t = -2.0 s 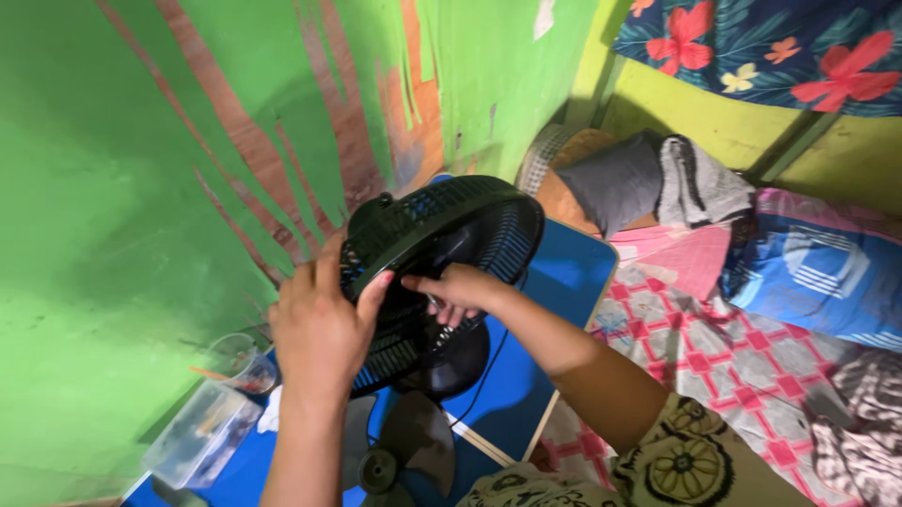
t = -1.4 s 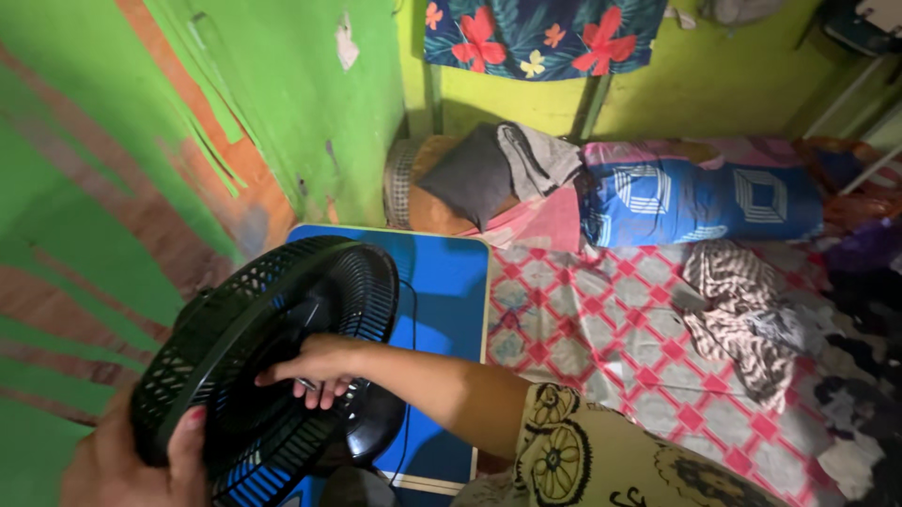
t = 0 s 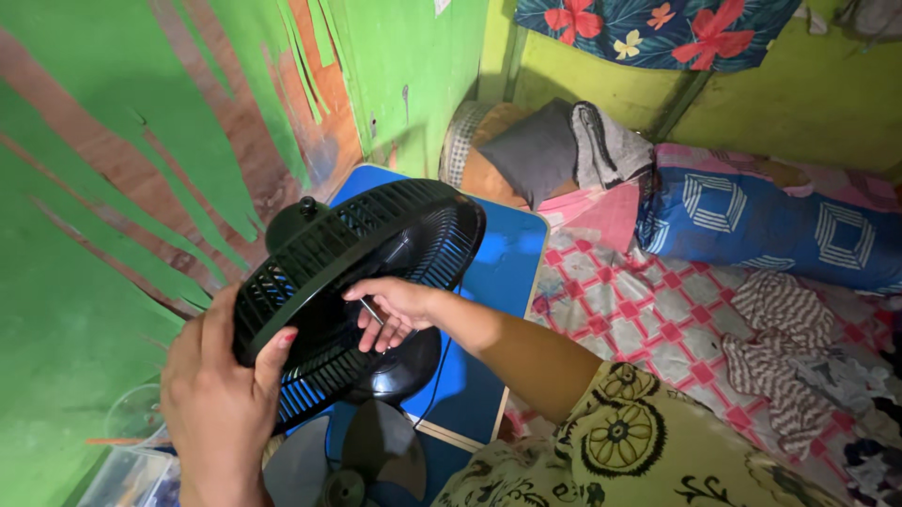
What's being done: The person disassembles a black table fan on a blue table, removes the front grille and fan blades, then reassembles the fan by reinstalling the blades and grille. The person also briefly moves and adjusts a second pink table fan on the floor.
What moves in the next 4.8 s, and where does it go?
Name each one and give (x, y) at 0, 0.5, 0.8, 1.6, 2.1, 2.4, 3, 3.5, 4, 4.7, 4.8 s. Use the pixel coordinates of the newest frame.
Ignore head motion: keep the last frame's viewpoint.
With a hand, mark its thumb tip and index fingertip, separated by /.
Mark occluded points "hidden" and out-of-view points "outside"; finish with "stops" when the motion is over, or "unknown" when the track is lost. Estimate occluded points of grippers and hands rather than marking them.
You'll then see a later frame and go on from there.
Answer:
black table fan: (359, 296) (360, 290) (360, 290) (367, 288) (371, 286) (372, 285) (365, 284) (373, 276) (382, 273) (392, 271) (393, 274)
left hand: (294, 328)/(233, 288) (332, 408)/(303, 387) (340, 318)/(383, 324) (359, 272)/(385, 283) (363, 273)/(389, 282) (358, 268)/(395, 269) (361, 269)/(394, 263) (402, 353)/(391, 324) (329, 294)/(271, 239) (392, 300)/(325, 249) (367, 301)/(322, 252)
right hand: (352, 293)/(366, 326) (419, 327)/(409, 327) (449, 299)/(438, 268) (326, 287)/(301, 215) (328, 291)/(301, 217) (329, 296)/(298, 223) (333, 299)/(298, 228) (336, 246)/(314, 208) (413, 332)/(404, 289) (395, 290)/(413, 252) (397, 294)/(414, 257)

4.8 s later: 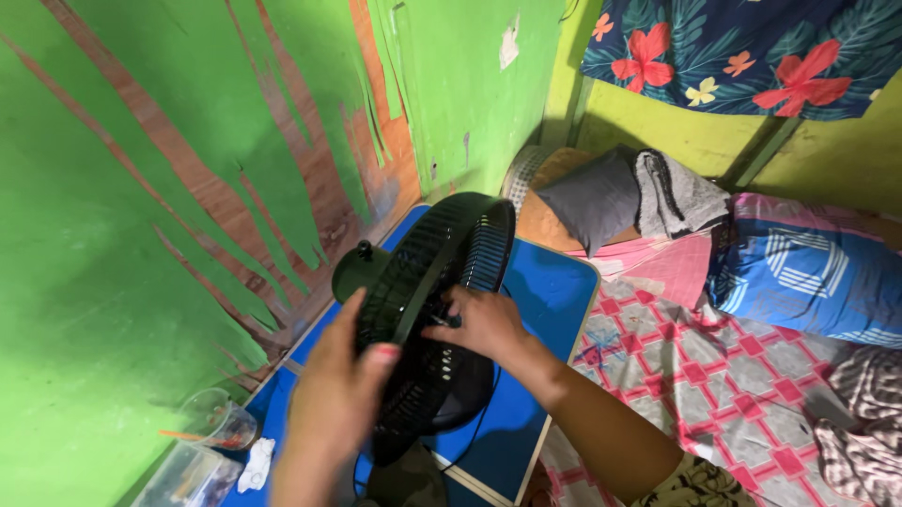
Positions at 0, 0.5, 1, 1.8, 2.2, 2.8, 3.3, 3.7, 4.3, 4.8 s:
black table fan: (427, 317) (420, 320) (422, 318) (420, 320) (420, 318) (435, 309) (458, 270) (442, 285) (408, 296) (430, 288)
left hand: (388, 347)/(352, 294) (379, 280)/(384, 257) (390, 280)/(386, 258) (387, 279)/(387, 256) (386, 419)/(386, 383) (400, 347)/(407, 350) (415, 278)/(411, 281) (436, 300)/(407, 266) (396, 294)/(386, 248) (447, 301)/(411, 273)
right hand: (428, 337)/(450, 301) (417, 341)/(449, 318) (422, 332)/(429, 325) (414, 338)/(425, 325) (461, 304)/(468, 276) (437, 293)/(392, 246) (453, 226)/(417, 176) (413, 274)/(371, 214) (339, 276)/(337, 211) (399, 259)/(379, 198)

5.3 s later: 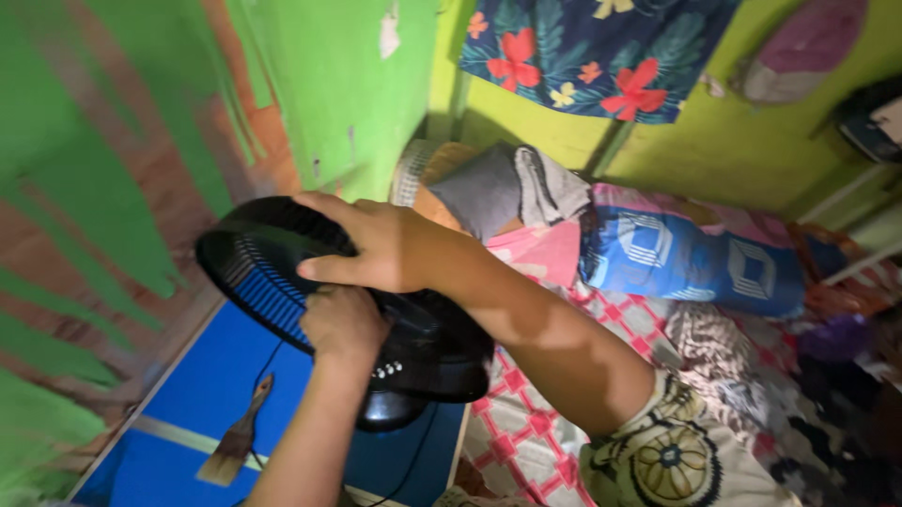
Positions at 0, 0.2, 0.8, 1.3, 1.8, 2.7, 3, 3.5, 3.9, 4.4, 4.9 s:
black table fan: (366, 310) (366, 310) (369, 320) (379, 322) (394, 299) (363, 269) (354, 268) (365, 257) (371, 247) (362, 280) (362, 280)
left hand: (390, 314)/(338, 285) (368, 296)/(338, 283) (375, 297)/(352, 286) (380, 303)/(355, 289) (384, 295)/(362, 283) (356, 305)/(314, 320) (355, 285)/(306, 305) (359, 274)/(322, 293) (358, 271)/(313, 291) (326, 425)/(261, 449) outside
right hand: (307, 277)/(297, 196) (313, 279)/(303, 197) (305, 299)/(302, 206) (348, 302)/(323, 207) (394, 280)/(339, 202) (329, 194)/(278, 197) (325, 246)/(298, 244) (342, 232)/(311, 230) (359, 182)/(333, 196) (434, 381)/(366, 379) outside

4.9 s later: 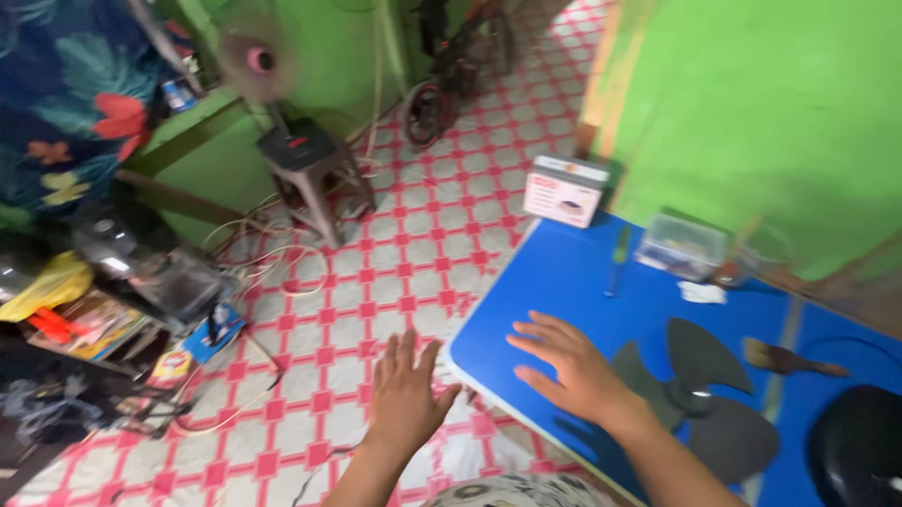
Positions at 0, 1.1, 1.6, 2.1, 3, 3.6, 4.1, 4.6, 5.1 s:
left hand: (457, 388)/(434, 337) (307, 245)/(294, 238) (257, 180)/(252, 174) (225, 68)/(221, 65) (226, 91)/(223, 89) (207, 79)/(205, 75) (205, 82)/(205, 80) (204, 90)/(202, 87) (211, 87)/(207, 85)
right hand: (521, 375)/(512, 340) (365, 210)/(362, 202) (300, 158)/(299, 152) (290, 49)/(288, 48) (304, 21)/(303, 20) (308, 34)/(308, 33) (306, 34)/(305, 32) (310, 37)/(304, 26) (314, 47)/(309, 34)

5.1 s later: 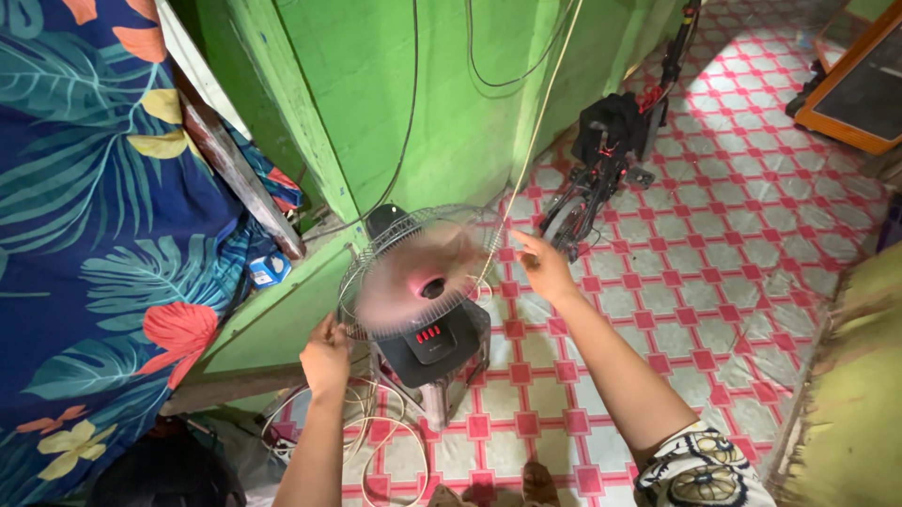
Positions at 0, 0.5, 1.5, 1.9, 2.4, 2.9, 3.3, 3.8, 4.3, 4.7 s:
pink-bladed table fan: (423, 287) (424, 282) (422, 290) (424, 302) (422, 301) (417, 305) (419, 285) (425, 288) (418, 297) (417, 306)
left hand: (340, 322)/(329, 309) (338, 319)/(332, 309) (388, 233)/(385, 228) (397, 229)/(388, 233) (393, 233)/(386, 230) (398, 226)/(385, 241) (401, 198)/(375, 225) (364, 226)/(357, 240) (413, 217)/(396, 226) (407, 219)/(397, 231)
right hand: (518, 253)/(510, 228) (522, 240)/(517, 220) (468, 216)/(456, 212) (471, 230)/(458, 227) (463, 229)/(451, 218) (463, 245)/(448, 231) (462, 229)/(452, 214) (477, 228)/(466, 219) (471, 234)/(463, 227) (475, 253)/(467, 240)

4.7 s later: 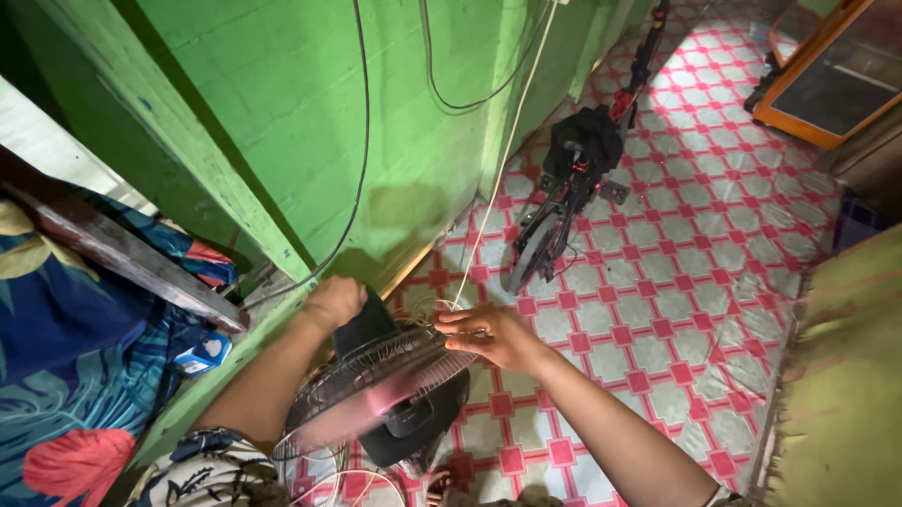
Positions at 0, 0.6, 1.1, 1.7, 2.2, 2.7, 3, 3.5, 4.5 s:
pink-bladed table fan: (386, 389) (387, 384) (381, 378) (389, 369) (387, 366) (382, 368) (382, 368) (382, 368) hidden
left hand: (367, 288)/(357, 299) (364, 296)/(360, 299) (355, 229)/(341, 242) (212, 389)/(245, 399) outside/(215, 482) outside outside outside outside
right hand: (451, 346)/(441, 327) (446, 342)/(437, 324) (445, 338)/(438, 319) (408, 291)/(407, 288) (393, 291)/(389, 289) (487, 322)/(474, 295) (533, 451)/(514, 405) outside outside

